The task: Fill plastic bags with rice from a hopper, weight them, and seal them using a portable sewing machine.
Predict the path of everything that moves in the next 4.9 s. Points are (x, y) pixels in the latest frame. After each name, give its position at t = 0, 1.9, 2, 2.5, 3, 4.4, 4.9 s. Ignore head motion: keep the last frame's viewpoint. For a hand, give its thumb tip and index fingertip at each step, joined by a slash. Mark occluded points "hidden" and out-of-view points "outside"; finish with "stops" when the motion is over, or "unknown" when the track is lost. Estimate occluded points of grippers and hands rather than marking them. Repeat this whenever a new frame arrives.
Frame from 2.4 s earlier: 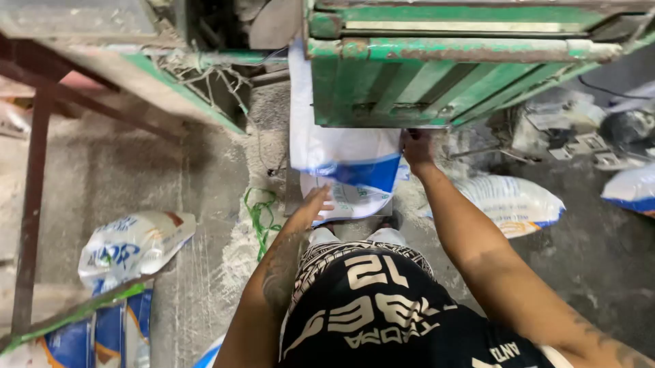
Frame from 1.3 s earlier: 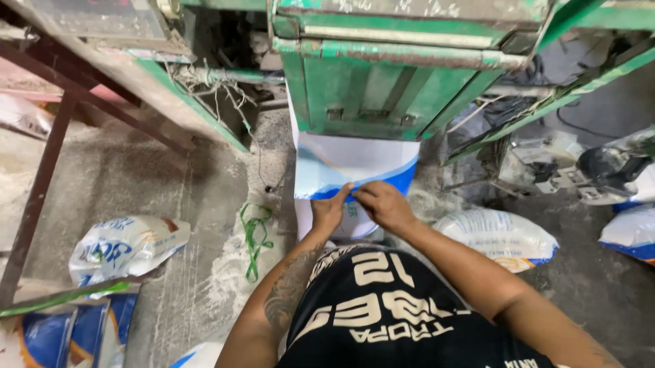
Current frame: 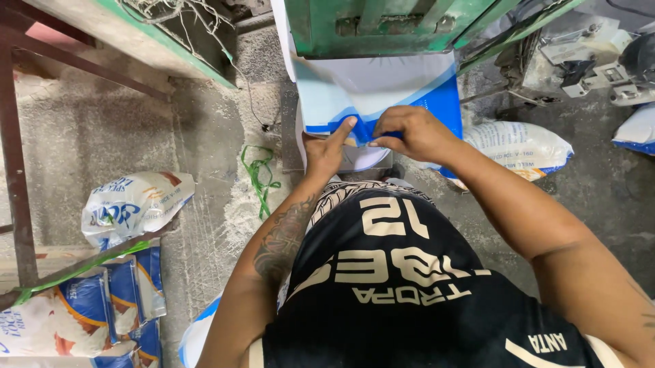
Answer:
white and blue plastic rice bag: (377, 97) (372, 51) (384, 49) (387, 48) (389, 37) (344, 79) (358, 76)
left hand: (352, 122)/(348, 122) (303, 9)/(313, 12) (306, 14)/(318, 15) (301, 29)/(299, 14) (304, 26)/(300, 19) (381, 101)/(356, 88) (387, 102)/(365, 95)
right hand: (376, 146)/(380, 139) (497, 7)/outside (493, 8)/outside (484, 2)/outside (479, 3)/(474, 1) unknown

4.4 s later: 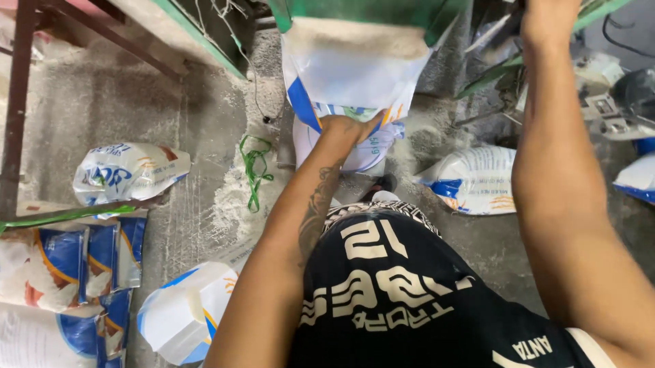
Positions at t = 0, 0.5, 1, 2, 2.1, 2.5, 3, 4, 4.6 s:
white and blue plastic rice bag: (350, 87) (364, 87) (358, 88) (351, 103) stops
green hopper lever with black grip: hidden (556, 33) (567, 19) (529, 3) (538, 30) (554, 38) (542, 15) (550, 55) outside
left hand: (383, 115)/(361, 99) (389, 117)/(368, 106) (385, 127)/(364, 119) (389, 133)/(368, 144) (389, 130)/(368, 142) (394, 127)/(372, 144) (389, 131)/(366, 143) (390, 134)/(361, 142) (383, 132)/(358, 143)

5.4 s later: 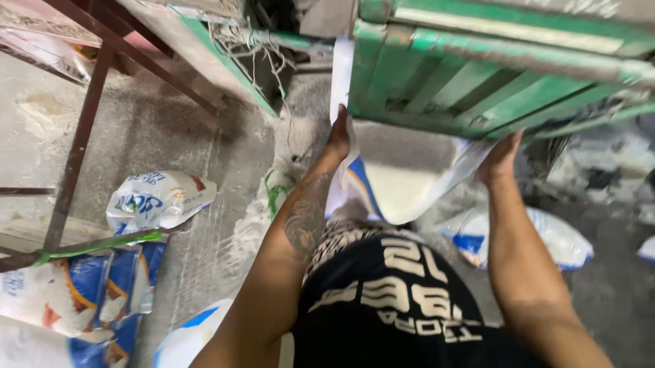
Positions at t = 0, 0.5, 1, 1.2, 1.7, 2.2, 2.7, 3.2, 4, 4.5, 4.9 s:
white and blue plastic rice bag: (399, 174) (398, 176) (389, 166) (380, 161) (410, 182) (410, 182) (410, 182) (410, 182) (468, 246) (449, 264) (468, 304)
green hopper lever with black grip: hidden hidden hidden hidden hidden (588, 70) hidden hidden hidden (534, 170) (534, 170)
left hand: (335, 109)/(349, 104) (337, 145)/(328, 141) (326, 139)/(314, 124) (318, 151)/(304, 118) (310, 290)/(304, 293) (321, 251)/(316, 251) (327, 163)/(320, 160) (398, 184)/(387, 164) (340, 213)/(333, 206) (361, 256)/(352, 246) (378, 316)/(376, 303)
right hand: (522, 129)/(494, 114) (514, 160)/(517, 155) (484, 162)/(497, 150) (477, 170)/(504, 134) (571, 81)/(563, 68) (573, 72)/(575, 73) (563, 94)/(561, 81) (557, 117)/(561, 106) (522, 282)/(533, 272) (465, 309)/(470, 297) (505, 363)/(500, 341)

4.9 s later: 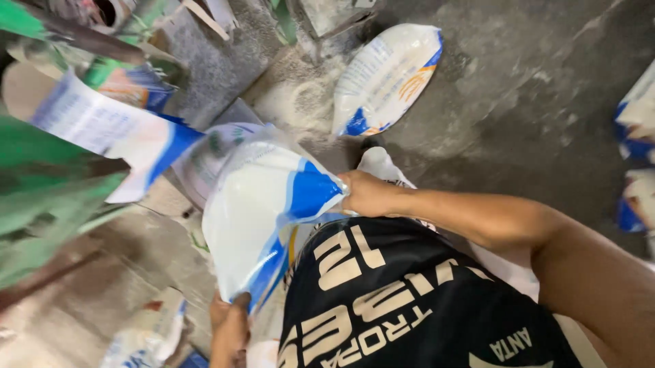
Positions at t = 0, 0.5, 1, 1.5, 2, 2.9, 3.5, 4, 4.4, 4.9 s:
white and blue plastic rice bag: (268, 215) (360, 93) (371, 88) (343, 103) (349, 108) (347, 112) (362, 119) (352, 136) (348, 138) (361, 128)
portable bag sewing machine: (333, 12) (333, 12) (333, 12) (333, 12) (333, 12) (333, 12) (324, 3) (430, 10) (450, 57) (428, 76)
left hand: (248, 295)/(246, 281) (313, 132)/(311, 138) (293, 115)/(286, 120) (323, 176)/(325, 172) (324, 127)/(300, 117) (414, 92)/(401, 65) (384, 105)/(384, 99) (367, 104)/(369, 101) (363, 111)/(364, 107) (368, 118)/(358, 107)
right hand: (343, 206)/(332, 191) (401, 70)/(408, 69) (441, 51)/(441, 40) (409, 83)/(396, 66) (365, 61)/(369, 57) (418, 73)/(411, 70) outside outside (496, 37)/(465, 34) (461, 69)/(440, 61)

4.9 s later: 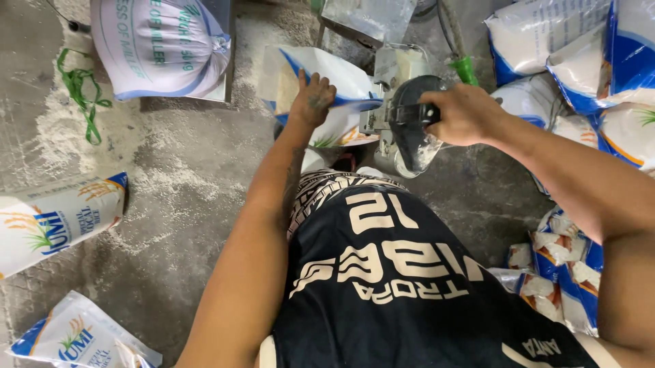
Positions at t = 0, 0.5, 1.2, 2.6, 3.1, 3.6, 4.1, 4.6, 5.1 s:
white and blue plastic rice bag: (327, 97) (345, 101) (352, 100) (348, 102) (358, 106) (352, 107) (327, 122) (315, 120) (282, 97)
portable bag sewing machine: (407, 112) (413, 116) (405, 114) (333, 84) (335, 63) (460, 108) (393, 16) outside outside
left hand: (325, 107)/(328, 92) (308, 93)/(306, 76) (319, 100)/(320, 91) (315, 132)/(307, 129) (340, 100)/(328, 91) (290, 103)/(280, 101) (266, 124)/(265, 123) (273, 83)/(247, 62) (257, 107)/(240, 107)
right hand: (428, 130)/(420, 114) (433, 135)/(432, 116) (431, 141)/(432, 124) (357, 62)/(364, 50) (357, 23)/(359, 20) (481, 68)/(484, 57) (430, 28)/(405, 21) (356, 91)/(379, 75) (320, 110)/(335, 122)

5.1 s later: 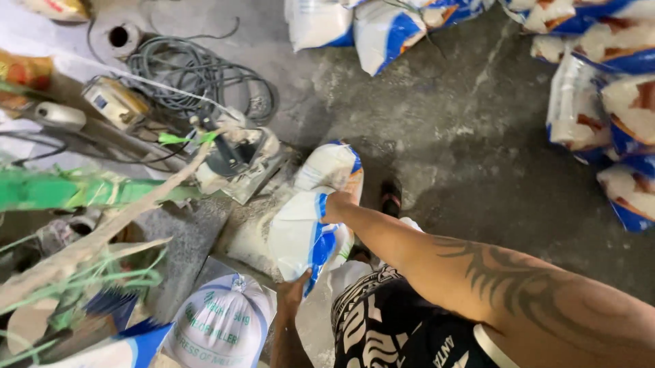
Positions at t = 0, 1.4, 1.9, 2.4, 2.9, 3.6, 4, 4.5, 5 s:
white and blue plastic rice bag: (307, 235) (481, 71) (491, 68) hidden hidden hidden hidden hidden hidden
white and blue plastic rice bag: (107, 353) (107, 353) (107, 353) (107, 353) outside outside outside outside outside
left hand: (309, 273)/(306, 284) (484, 57)/(482, 29) (274, 330)/(272, 330) (332, 367)/(340, 366) outside outside outside outside outside

